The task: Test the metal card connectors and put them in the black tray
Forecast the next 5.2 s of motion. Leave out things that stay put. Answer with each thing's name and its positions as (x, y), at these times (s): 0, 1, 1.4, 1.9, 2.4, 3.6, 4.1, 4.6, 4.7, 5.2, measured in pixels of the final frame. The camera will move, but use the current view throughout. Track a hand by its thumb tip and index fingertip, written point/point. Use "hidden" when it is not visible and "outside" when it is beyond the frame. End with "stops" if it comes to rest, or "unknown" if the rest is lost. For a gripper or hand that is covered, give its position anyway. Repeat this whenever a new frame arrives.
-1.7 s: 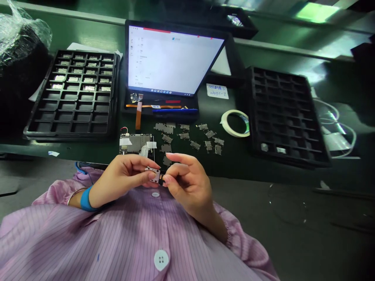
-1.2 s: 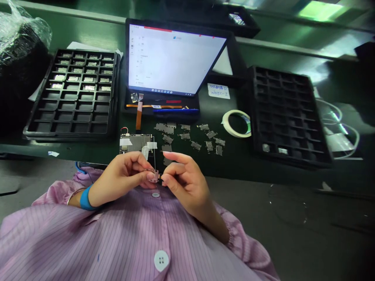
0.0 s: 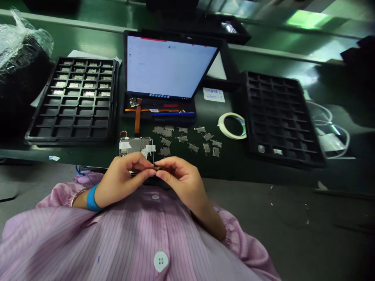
small metal card connector: (156, 168) (167, 140) (160, 144) (158, 140) stops
left hand: (156, 170)/(152, 169) (148, 106)/(154, 83) (146, 153)/(150, 145) (145, 153)/(150, 145) (145, 152)/(149, 144) (145, 153)/(154, 142) (151, 151)/(154, 140) (159, 143)/(162, 139) stops
right hand: (156, 170)/(157, 170) (171, 138)/(169, 134) (164, 140)/(163, 137) (162, 137)/(163, 136) (162, 138)/(162, 136) (161, 139)/(161, 137) (164, 139)/(164, 135) (171, 142)/(163, 138) (171, 143)/(163, 138) (172, 146)/(160, 141)

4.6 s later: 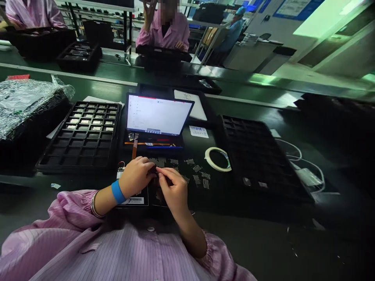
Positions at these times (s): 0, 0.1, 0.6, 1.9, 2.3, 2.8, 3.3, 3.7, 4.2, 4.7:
left hand: (151, 173)/(154, 169) (152, 173)/(154, 169) (151, 172)/(155, 169) (153, 159)/(156, 160) (153, 160)/(155, 162) (154, 160)/(156, 162) (154, 161)/(156, 162) stops
right hand: (161, 173)/(155, 169) (162, 174)/(155, 168) (162, 176)/(152, 171) (177, 137)/(183, 121) (175, 136)/(181, 123) (176, 137)/(180, 124) (175, 136)/(179, 125) (176, 136)/(180, 123) (167, 139)/(162, 131) (169, 136)/(180, 115)

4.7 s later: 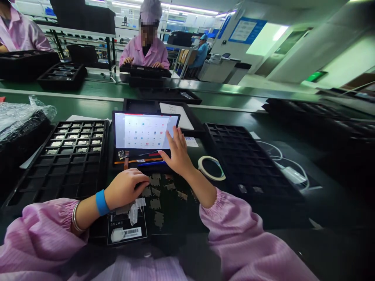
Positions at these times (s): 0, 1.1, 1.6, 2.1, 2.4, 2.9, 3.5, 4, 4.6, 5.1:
right hand: (160, 151)/(167, 130) (133, 192)/(118, 179) unknown

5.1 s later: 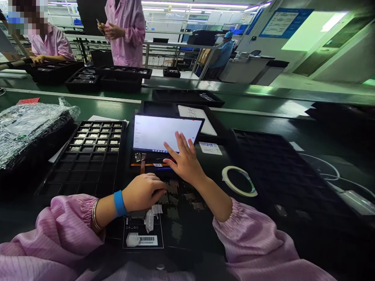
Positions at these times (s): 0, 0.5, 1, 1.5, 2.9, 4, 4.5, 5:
right hand: (164, 159)/(163, 143) (167, 154)/(175, 135) (165, 156)/(170, 137) (164, 158)/(165, 141) (164, 158)/(168, 139) (163, 160)/(163, 147) (162, 161)/(163, 146) (161, 162)/(167, 141)

